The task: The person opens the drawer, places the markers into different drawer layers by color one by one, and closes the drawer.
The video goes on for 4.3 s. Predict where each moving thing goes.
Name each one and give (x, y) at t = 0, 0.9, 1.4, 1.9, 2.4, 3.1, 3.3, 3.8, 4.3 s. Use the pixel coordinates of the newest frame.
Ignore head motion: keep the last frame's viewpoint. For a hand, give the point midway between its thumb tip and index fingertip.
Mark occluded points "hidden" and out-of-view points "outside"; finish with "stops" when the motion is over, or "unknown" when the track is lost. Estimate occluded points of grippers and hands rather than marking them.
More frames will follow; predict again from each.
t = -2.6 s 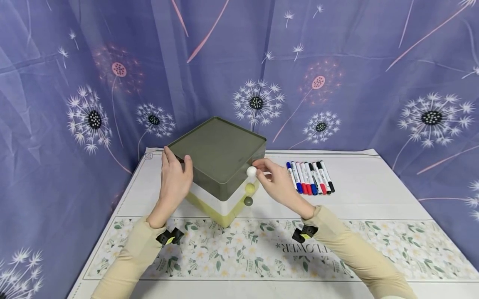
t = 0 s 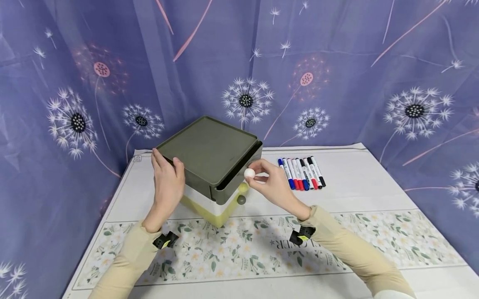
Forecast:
right hand: (250, 174) (256, 177) (259, 179) (262, 181) (263, 181) (268, 172) (275, 168) (282, 162) (284, 166)

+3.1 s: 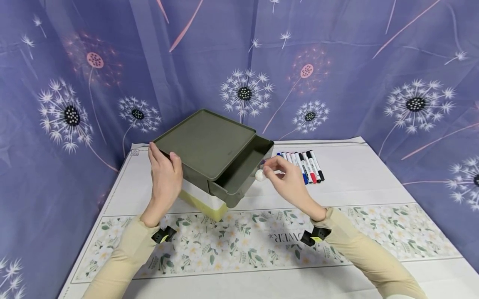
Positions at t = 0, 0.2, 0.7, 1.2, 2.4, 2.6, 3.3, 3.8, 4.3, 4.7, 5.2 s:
right hand: (267, 168) (274, 163) (281, 157) (283, 161) (286, 170) (286, 172) (284, 177) (285, 177) (285, 174) (284, 171) (286, 169)

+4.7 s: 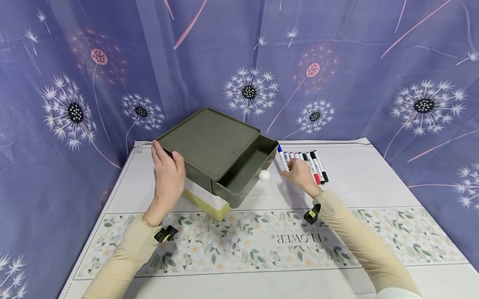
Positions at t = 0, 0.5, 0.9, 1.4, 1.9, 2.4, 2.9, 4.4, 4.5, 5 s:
white marker with blue cap: (284, 160) (284, 157) (287, 154) (288, 153) (288, 149) (290, 142) (289, 139) (262, 158) (261, 159) (261, 168)
right hand: (288, 172) (290, 169) (292, 166) (292, 166) (291, 161) (293, 155) (293, 148) (282, 148) (282, 149) (274, 153)

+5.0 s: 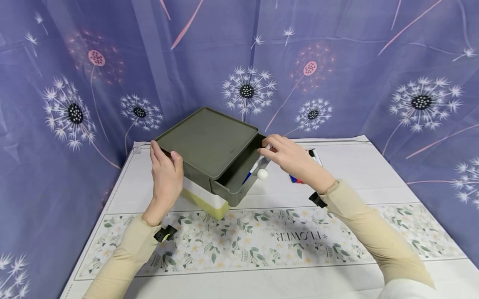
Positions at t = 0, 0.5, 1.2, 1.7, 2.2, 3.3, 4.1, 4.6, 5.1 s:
white marker with blue cap: (293, 178) (293, 178) (293, 178) (293, 178) (293, 178) (293, 178) (293, 178) (293, 178) (284, 163)
right hand: (270, 150) (265, 160) (267, 164) (268, 158) unknown

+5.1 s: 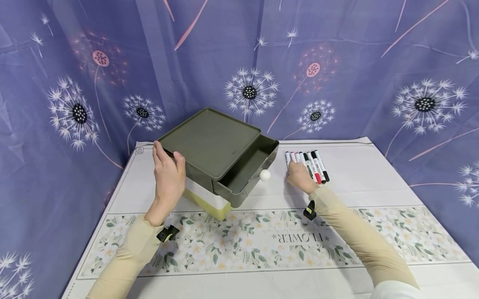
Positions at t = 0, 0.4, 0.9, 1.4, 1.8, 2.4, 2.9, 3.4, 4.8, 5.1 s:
white marker with blue cap: (289, 164) (288, 164) (287, 166) (286, 165) (285, 164) (286, 162) (289, 157) (290, 153) (290, 141) (289, 137)
right hand: (295, 174) (294, 174) (293, 179) (292, 178) (292, 176) (295, 173) (295, 169) (294, 165) (295, 153) (295, 150)

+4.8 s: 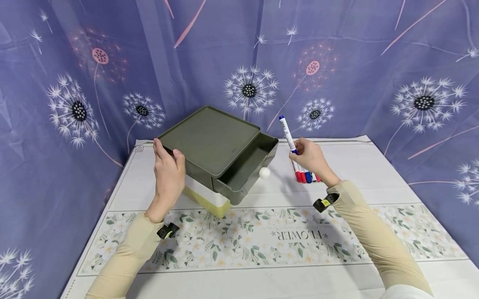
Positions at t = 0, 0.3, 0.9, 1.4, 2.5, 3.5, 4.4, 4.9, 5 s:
white marker with blue cap: (289, 137) (288, 134) (285, 132) (282, 131) (267, 145) (258, 161) (252, 173) (249, 169) (247, 169)
right hand: (295, 151) (295, 148) (292, 142) (292, 137) (285, 140) (276, 147) (270, 159) stops

